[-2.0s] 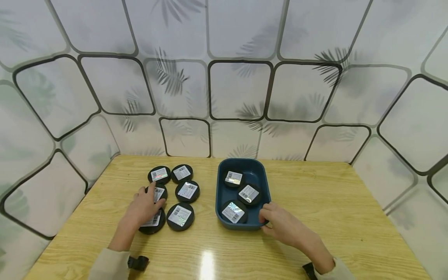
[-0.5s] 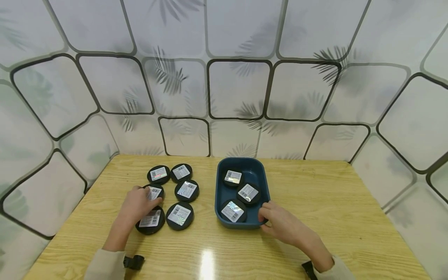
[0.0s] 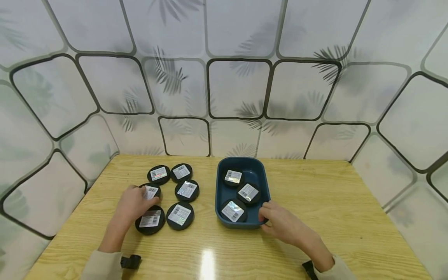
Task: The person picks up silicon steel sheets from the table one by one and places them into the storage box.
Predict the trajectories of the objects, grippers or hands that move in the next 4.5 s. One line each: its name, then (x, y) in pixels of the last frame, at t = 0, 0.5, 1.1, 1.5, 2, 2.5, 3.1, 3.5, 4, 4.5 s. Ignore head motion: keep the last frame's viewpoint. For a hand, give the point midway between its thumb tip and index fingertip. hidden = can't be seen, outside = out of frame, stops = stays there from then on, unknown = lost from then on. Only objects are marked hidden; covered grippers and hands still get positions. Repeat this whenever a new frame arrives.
black disc with white label: (150, 193) (148, 191) (150, 188) (154, 188) (159, 188) (167, 190) (175, 193) (178, 193) (183, 193) (196, 195)
left hand: (152, 198) (150, 195) (153, 194) (156, 192) (161, 191) (170, 190) (179, 194) (181, 195) (186, 195) (198, 197)

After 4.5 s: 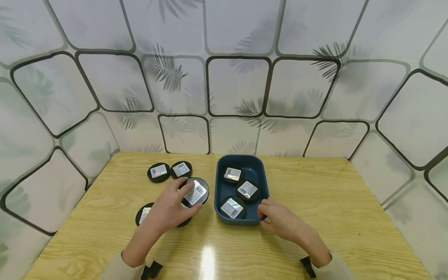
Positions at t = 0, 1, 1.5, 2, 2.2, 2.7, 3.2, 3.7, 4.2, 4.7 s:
black disc with white label: (195, 192) (217, 200) (224, 200) (227, 199) (227, 199) (229, 199) (230, 199) (231, 201) stops
left hand: (198, 194) (220, 203) (226, 203) (231, 201) (231, 201) (232, 201) (233, 201) (234, 203) stops

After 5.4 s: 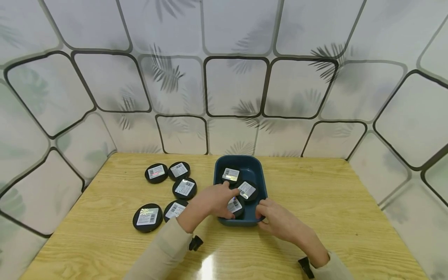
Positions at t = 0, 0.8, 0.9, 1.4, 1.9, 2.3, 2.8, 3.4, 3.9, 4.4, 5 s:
left hand: (236, 206) (235, 207) (235, 207) (236, 207) (235, 207) (236, 207) (235, 206) (234, 207) (233, 205) (230, 201) (226, 207)

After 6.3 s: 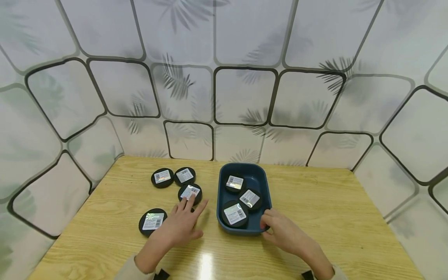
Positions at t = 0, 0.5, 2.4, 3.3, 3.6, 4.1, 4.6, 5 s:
black disc with white label: hidden hidden (185, 219) (192, 213) (195, 212) (197, 209) (199, 206) (201, 203)
left hand: (206, 215) (202, 216) (197, 217) (201, 213) (203, 211) (205, 210) (206, 207) (207, 203)

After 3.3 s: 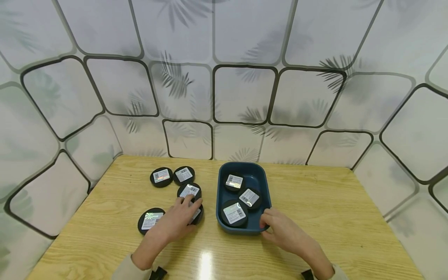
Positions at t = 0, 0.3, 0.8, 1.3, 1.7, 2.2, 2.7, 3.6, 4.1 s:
black disc with white label: (191, 213) (194, 212) (197, 209) (198, 206) (200, 202) (204, 199) (209, 196) (220, 194) (228, 194)
left hand: (200, 213) (202, 211) (204, 209) (205, 207) (206, 203) (210, 200) (216, 197) (226, 195) (233, 195)

